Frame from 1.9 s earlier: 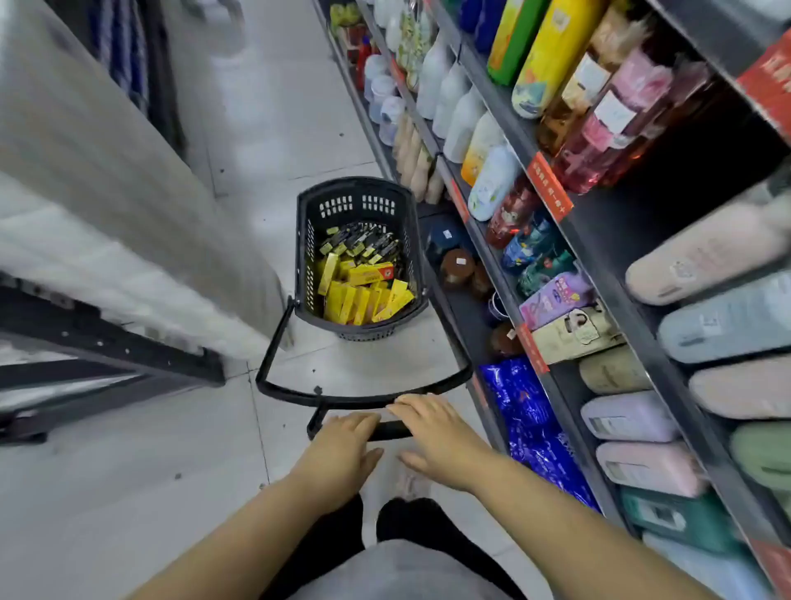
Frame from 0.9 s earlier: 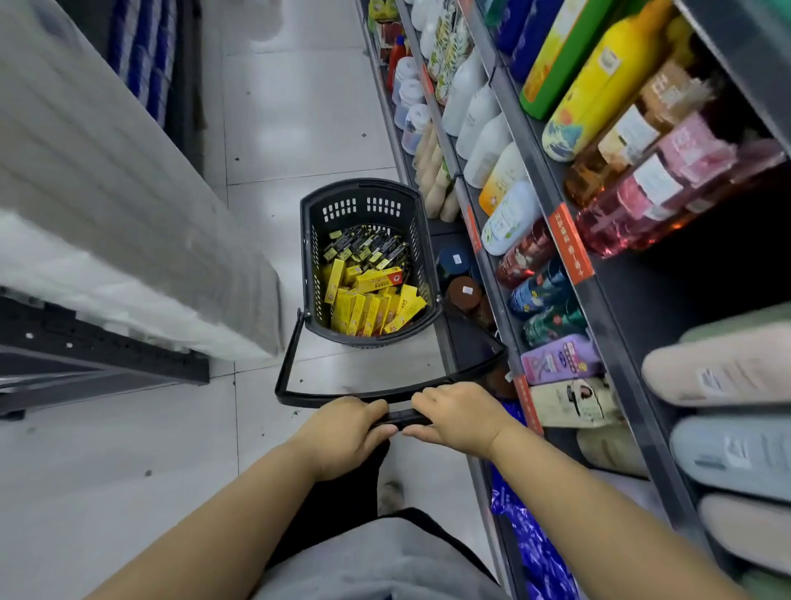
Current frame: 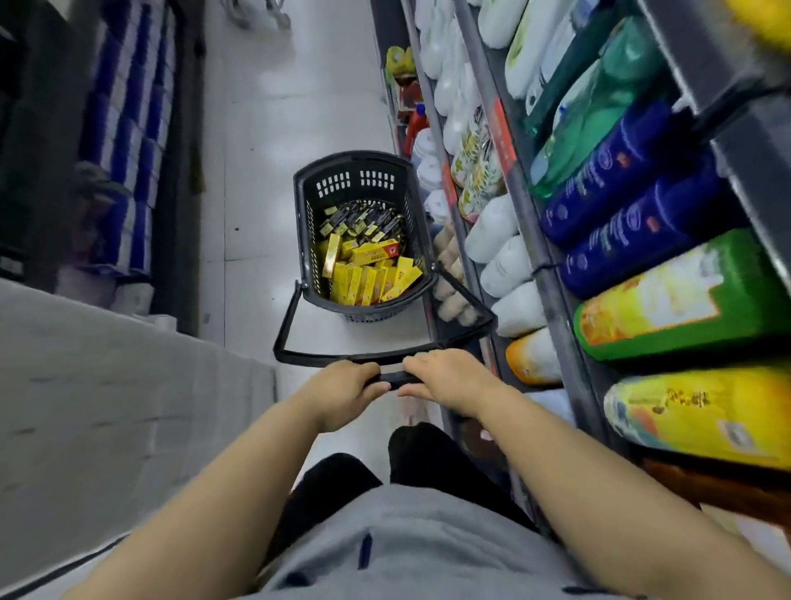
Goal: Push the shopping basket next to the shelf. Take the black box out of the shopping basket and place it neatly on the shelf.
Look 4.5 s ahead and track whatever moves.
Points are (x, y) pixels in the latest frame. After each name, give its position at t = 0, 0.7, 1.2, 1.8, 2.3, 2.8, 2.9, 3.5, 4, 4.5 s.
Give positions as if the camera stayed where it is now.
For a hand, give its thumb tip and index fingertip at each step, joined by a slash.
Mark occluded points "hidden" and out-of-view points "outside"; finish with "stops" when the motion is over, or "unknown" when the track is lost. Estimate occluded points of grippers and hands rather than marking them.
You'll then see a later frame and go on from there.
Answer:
black wheeled shopping basket: (362, 238) (335, 90) (332, 4) outside outside outside outside outside outside outside
left hand: (389, 382)/(370, 391) (346, 142)/(334, 157) (331, 20)/(320, 36) outside outside outside outside outside outside outside
right hand: (394, 390)/(411, 371) (353, 153)/(370, 152) (338, 30)/(353, 37) outside outside outside outside outside outside outside

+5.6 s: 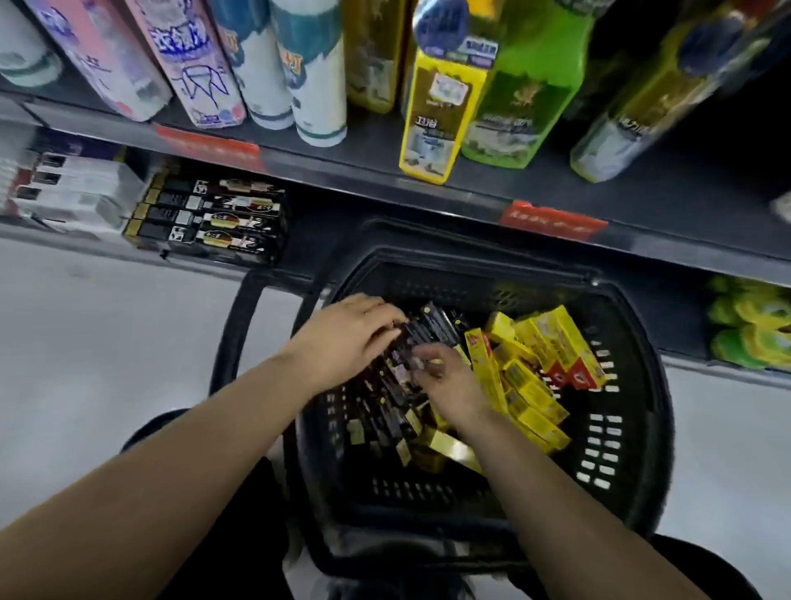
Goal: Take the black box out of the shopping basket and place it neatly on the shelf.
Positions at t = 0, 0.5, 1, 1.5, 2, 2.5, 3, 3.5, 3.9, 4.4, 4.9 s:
slim black box with yellow end: hidden hidden (388, 387) (365, 368) (367, 362) (382, 345) (379, 345) (387, 341) (381, 343) (348, 333) (299, 326)
slim black box with yellow end: hidden hidden hidden hidden (405, 351) (407, 348) (400, 347) (408, 341) (402, 343) (371, 333) (323, 319)
slim black box with yellow end: hidden hidden hidden (437, 356) (437, 356) (437, 356) (439, 338) (431, 339) (421, 341) (394, 334) (345, 314)
slim black box with yellow end: hidden hidden hidden hidden hidden hidden hidden hidden hidden (420, 360) (378, 354)
left hand: (398, 327)/(405, 313) (398, 349)/(392, 346) (401, 369)/(399, 361) (378, 347)/(381, 347) (381, 345)/(385, 353) (393, 332)/(399, 334) (408, 350)/(392, 323) (414, 340)/(408, 327) (419, 368)/(408, 330) (390, 367)/(373, 304) (342, 344)/(336, 308)
right hand: (411, 367)/(408, 354) (432, 362)/(438, 335) (397, 403)/(397, 386) (392, 401)/(409, 355) (392, 401)/(404, 363) (396, 382)/(404, 352) (434, 359)/(451, 331) (430, 333)/(414, 330) (418, 344)/(422, 319) (411, 375)/(426, 345) (380, 348)/(376, 342)

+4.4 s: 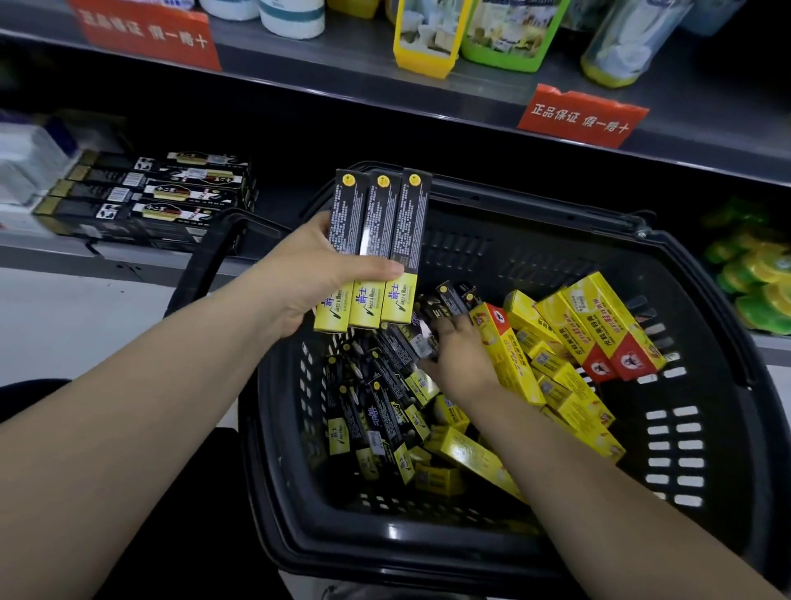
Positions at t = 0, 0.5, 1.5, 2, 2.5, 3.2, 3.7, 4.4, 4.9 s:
slim black box with yellow end: (341, 251) (273, 227) (67, 208) (84, 216) (114, 211) (124, 209) (159, 216) stops
slim black box with yellow end: (374, 250) (305, 214) (87, 189) (106, 203) (133, 198) (144, 197) (177, 205) stops
slim black box with yellow end: (407, 247) (338, 201) (100, 170) (118, 188) (146, 187) (155, 185) (217, 190) (273, 233) (266, 233)
slim black box with yellow end: (429, 332) (395, 235) (194, 180) (222, 190) (267, 237) (264, 248) stops
left hand: (411, 275)/(370, 227) (338, 232)/(322, 214) (118, 182)/(81, 182) (129, 197)/(86, 190) (159, 197)/(116, 185) (165, 194)/(128, 189) (193, 203)/(175, 196) (188, 196)/(159, 189) (195, 202)/(171, 193)
right hand: (418, 356)/(433, 318) (396, 240)/(384, 251) (181, 147)/(191, 172) (246, 151)/(247, 157) (295, 227)/(300, 222) (297, 262)/(292, 245) (202, 185)/(204, 161) (275, 249)/(299, 225) (295, 249)/(275, 216)

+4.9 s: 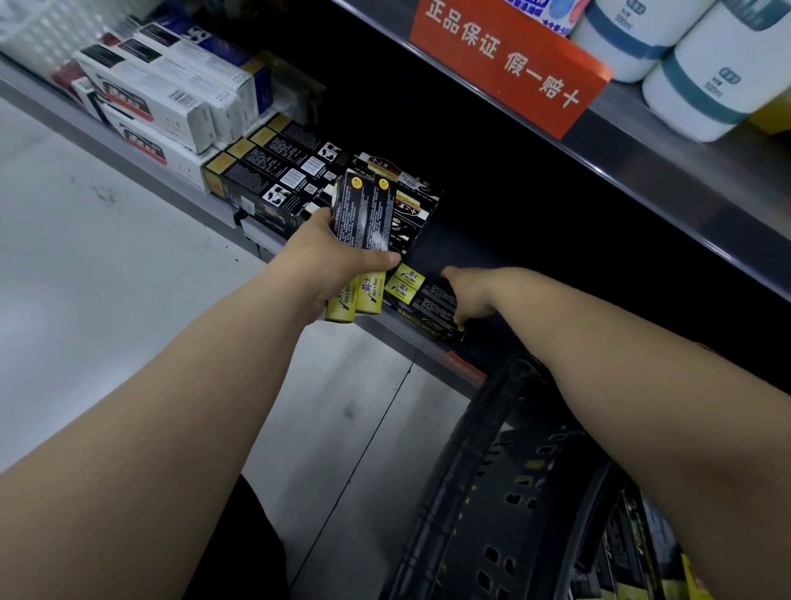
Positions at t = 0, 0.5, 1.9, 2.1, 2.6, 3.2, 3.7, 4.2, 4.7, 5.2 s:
slim black box with yellow end: (349, 247) (360, 252) (449, 253) (484, 248) (450, 273) stops
slim black box with yellow end: (376, 244) (424, 268) (445, 288) stops
slim black box with yellow end: (428, 289) (440, 303) stops
slim black box with yellow end: hidden hidden hidden hidden hidden hidden (557, 571) (649, 558) (584, 544) (586, 535)
slim black box with yellow end: hidden hidden hidden hidden hidden hidden hidden hidden (594, 567) (611, 569)
left hand: (402, 259)/(367, 223) (414, 241)/(388, 239) (386, 269)/(384, 221) (393, 266)/(398, 246) (424, 275)/(427, 253) (670, 582)/(688, 536) outside (719, 575)/(633, 487) (632, 554)/(593, 503) (662, 579)/(587, 470)
right hand: (451, 322)/(439, 267) (429, 242)/(432, 223) (469, 271)/(465, 244) (502, 263)/(511, 237) (466, 278)/(455, 246) (669, 561)/(658, 553) outside/(589, 561) (672, 595)/outside (606, 599)/(618, 589) (576, 594)/(575, 573)

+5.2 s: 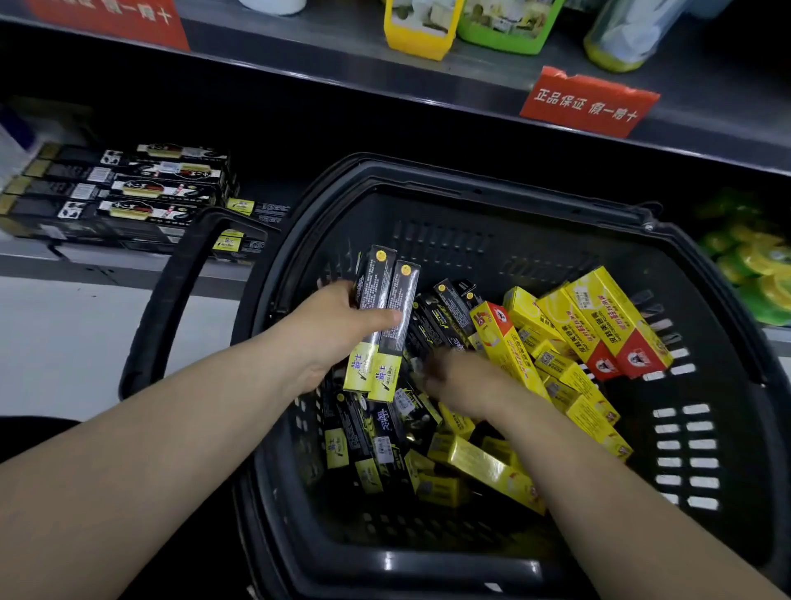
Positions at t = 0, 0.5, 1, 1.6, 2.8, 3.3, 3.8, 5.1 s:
slim black box with yellow end: (370, 318) (371, 302) (359, 287) (298, 236) (47, 200) (99, 195) (125, 200) (156, 197)
slim black box with yellow end: (394, 330) (401, 306) (388, 299) (337, 250) (86, 200) (127, 192) (153, 195) (183, 190)
slim black box with yellow end: hidden (434, 295) (418, 309) (376, 259) (120, 199) (158, 191) (182, 195) (229, 173)
slim black box with yellow end: hidden hidden hidden (380, 376) (250, 167) (240, 175) (231, 184) (231, 184)
left hand: (406, 311)/(368, 282) (397, 279)/(389, 285) (426, 303)/(387, 258) (366, 252)/(325, 198) (109, 179)/(51, 165) (141, 173)/(99, 172) (168, 180)/(138, 180) (192, 172)/(169, 179)
right hand: (414, 373)/(422, 367) (423, 339)/(430, 312) (430, 294)/(424, 319) (371, 332)/(369, 323) (288, 154)/(287, 162) unknown

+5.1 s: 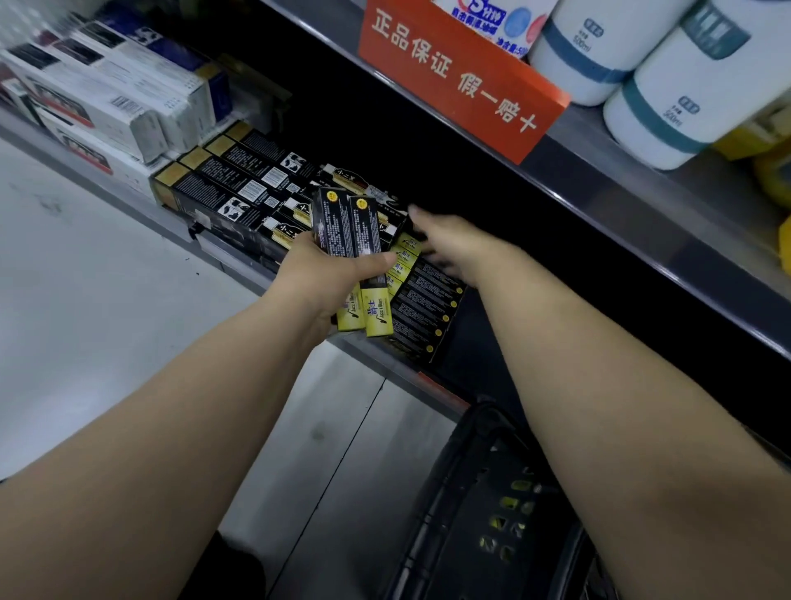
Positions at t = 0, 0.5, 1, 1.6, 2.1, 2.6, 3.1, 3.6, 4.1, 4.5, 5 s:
slim black box with yellow end: (340, 260) (324, 258) (338, 262) (351, 295) (405, 311) (387, 316) (391, 317) (387, 315) (390, 316) (398, 319) (398, 319)
slim black box with yellow end: (372, 265) (461, 231) (436, 249) (432, 250) stops
left hand: (397, 257)/(357, 238) (359, 226)/(338, 231) (361, 230)/(343, 232) (391, 264)/(365, 262) (341, 253)/(350, 244) (340, 242)/(348, 244) (354, 253)/(357, 254) (361, 257)/(363, 259) (363, 257)/(369, 259) (370, 261)/(373, 261) (383, 259)/(387, 259)
right hand: (400, 217)/(410, 231) (498, 219)/(492, 216) (466, 266)/(478, 259) (371, 295)/(341, 236) (426, 343)/(436, 305) (408, 340)/(411, 300) (413, 343)/(425, 321) (411, 338)/(421, 312) (409, 337)/(423, 295) (392, 314)/(425, 278) (441, 272)/(440, 240)

